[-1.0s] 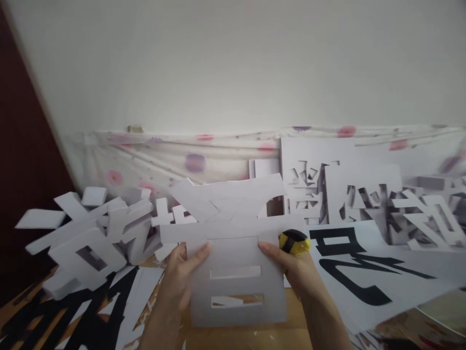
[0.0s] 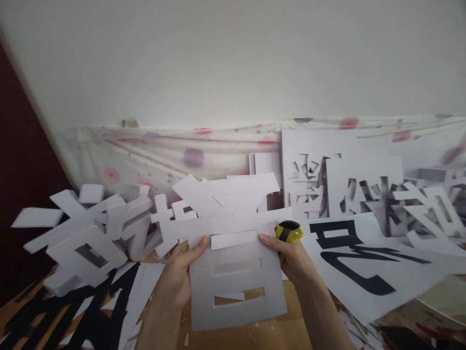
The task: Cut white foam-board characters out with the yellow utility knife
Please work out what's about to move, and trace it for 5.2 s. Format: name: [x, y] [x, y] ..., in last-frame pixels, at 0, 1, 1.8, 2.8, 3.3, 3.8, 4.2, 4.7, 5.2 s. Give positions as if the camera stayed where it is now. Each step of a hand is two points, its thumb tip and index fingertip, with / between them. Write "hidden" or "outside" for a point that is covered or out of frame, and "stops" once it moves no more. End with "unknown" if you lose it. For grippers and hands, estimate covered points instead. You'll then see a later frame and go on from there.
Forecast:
white foam-board character with three slots: [234, 252] [231, 255] [220, 256] [219, 311] [227, 327] [231, 329] [236, 336] [235, 337] [236, 349]
yellow and black utility knife: [288, 232] [289, 236] [290, 250] [273, 309] [263, 344] [265, 340] [267, 338] [265, 342] [266, 349]
small rectangular white foam strip: [234, 240] [231, 243] [221, 240] hidden hidden hidden hidden hidden hidden
left hand: [210, 236]/[210, 231] [201, 239]/[203, 230] [198, 236]/[196, 234] [225, 286]/[206, 277] [246, 280]/[221, 292] [252, 284]/[224, 296] [259, 291]/[232, 306] [260, 293]/[233, 307] [265, 304]/[235, 317]
right hand: [260, 232]/[261, 231] [259, 237]/[259, 233] [268, 233]/[272, 252] unknown

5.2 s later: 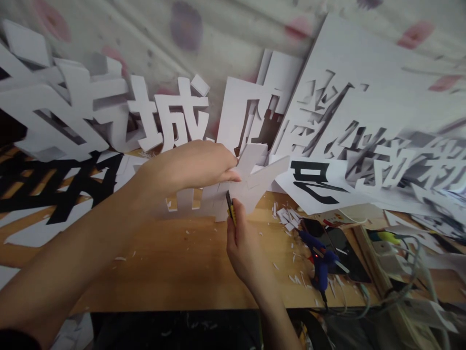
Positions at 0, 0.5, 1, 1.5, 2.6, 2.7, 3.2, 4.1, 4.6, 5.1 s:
white foam-board character with three slots: [210, 195] [210, 194] [208, 194] [207, 193] [219, 194] [221, 192] [200, 184] [210, 178] [230, 173] [229, 179]
yellow and black utility knife: [231, 208] [229, 210] [226, 213] [224, 215] [262, 196] [256, 195] [286, 203] [241, 228] [219, 241] [232, 248]
small rectangular white foam strip: hidden hidden hidden hidden [232, 187] [239, 190] [258, 194] [252, 195] stops
left hand: [241, 177]/[214, 178] [240, 176]/[215, 178] [238, 176]/[215, 179] [237, 177]/[215, 177] [217, 165]/[210, 180] [225, 173]/[224, 185] [173, 155]/[182, 169] [184, 146]/[167, 179] [185, 175]/[190, 188] [189, 185]/[192, 191]
right hand: [229, 219]/[226, 199] [227, 221]/[224, 202] [224, 225]/[224, 205] [224, 226]/[223, 207] [232, 192]/[246, 190] [228, 193]/[245, 185] [271, 184]/[268, 194] [236, 205]/[223, 216] [213, 202]/[201, 212] [219, 204]/[210, 219]

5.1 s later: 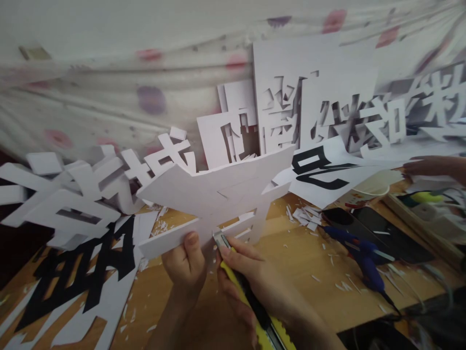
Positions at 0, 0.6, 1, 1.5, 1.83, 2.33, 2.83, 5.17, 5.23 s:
white foam-board character with three slots: [226, 209] [223, 223] [225, 231] [207, 231] [221, 226] [213, 243] [225, 205] hidden [167, 194]
yellow and black utility knife: [244, 287] [251, 246] [258, 254] [264, 230] [252, 229] [279, 259] [279, 278] [201, 243] [208, 241]
left hand: [190, 232]/[197, 234] [194, 223]/[201, 252] [194, 226]/[197, 260] [187, 218]/[173, 253] [215, 216]/[193, 248] [228, 209]/[201, 213] [155, 173]/[122, 162] unknown
right hand: [217, 245]/[216, 261] [223, 245]/[225, 242] [233, 233]/[234, 246] [262, 230]/[259, 237] [250, 232]/[256, 241] [258, 238]/[264, 236] [259, 235]/[274, 248] [200, 251]/[202, 264] [200, 242]/[202, 264]

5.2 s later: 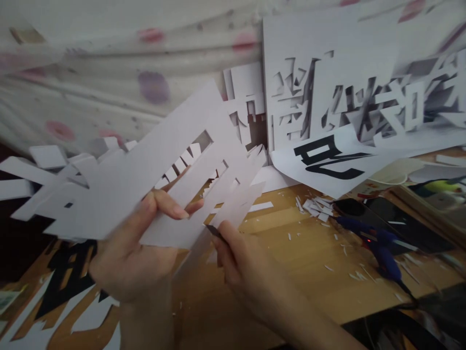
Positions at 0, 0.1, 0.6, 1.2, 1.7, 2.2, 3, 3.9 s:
white foam-board character with three slots: hidden [185, 182] [192, 170] [205, 201] [207, 204] [207, 203] [207, 205] [212, 204]
yellow and black utility knife: [216, 234] [224, 233] [247, 295] [236, 235] [220, 228] [216, 227] stops
right hand: [216, 242]/[218, 255] [216, 234]/[219, 256] [214, 229]/[215, 256] [229, 234]/[226, 251] [220, 234]/[216, 218] [216, 235]/[210, 222] [217, 238]/[210, 222] [220, 236]/[214, 224]

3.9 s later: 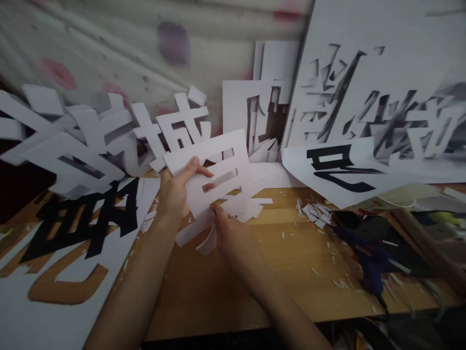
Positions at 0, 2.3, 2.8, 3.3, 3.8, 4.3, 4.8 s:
white foam-board character with three slots: [218, 187] [242, 150] [221, 179] [222, 191] [223, 205] stops
yellow and black utility knife: [214, 209] [257, 293] [263, 236] [250, 237] [247, 231] [243, 231] [247, 227]
right hand: [217, 221]/[212, 207] [224, 215]/[226, 240] [230, 227]/[228, 227] [225, 231]/[225, 246] [223, 227]/[222, 237] [227, 225]/[224, 234] [232, 216]/[230, 227]

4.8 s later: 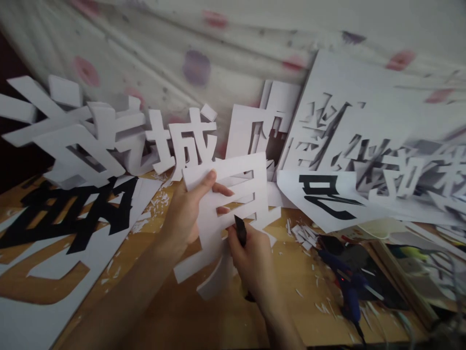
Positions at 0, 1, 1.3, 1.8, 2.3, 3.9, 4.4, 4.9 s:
white foam-board character with three slots: [229, 214] [222, 190] [220, 182] [238, 198] [238, 197] [221, 202] [221, 207] [212, 207]
yellow and black utility knife: [242, 238] [225, 264] [212, 231] [214, 232] [212, 231] hidden hidden [301, 265]
right hand: [229, 226]/[225, 236] [214, 223]/[205, 242] [211, 238]/[207, 253] [214, 241]/[205, 249] [215, 241]/[206, 248] unknown

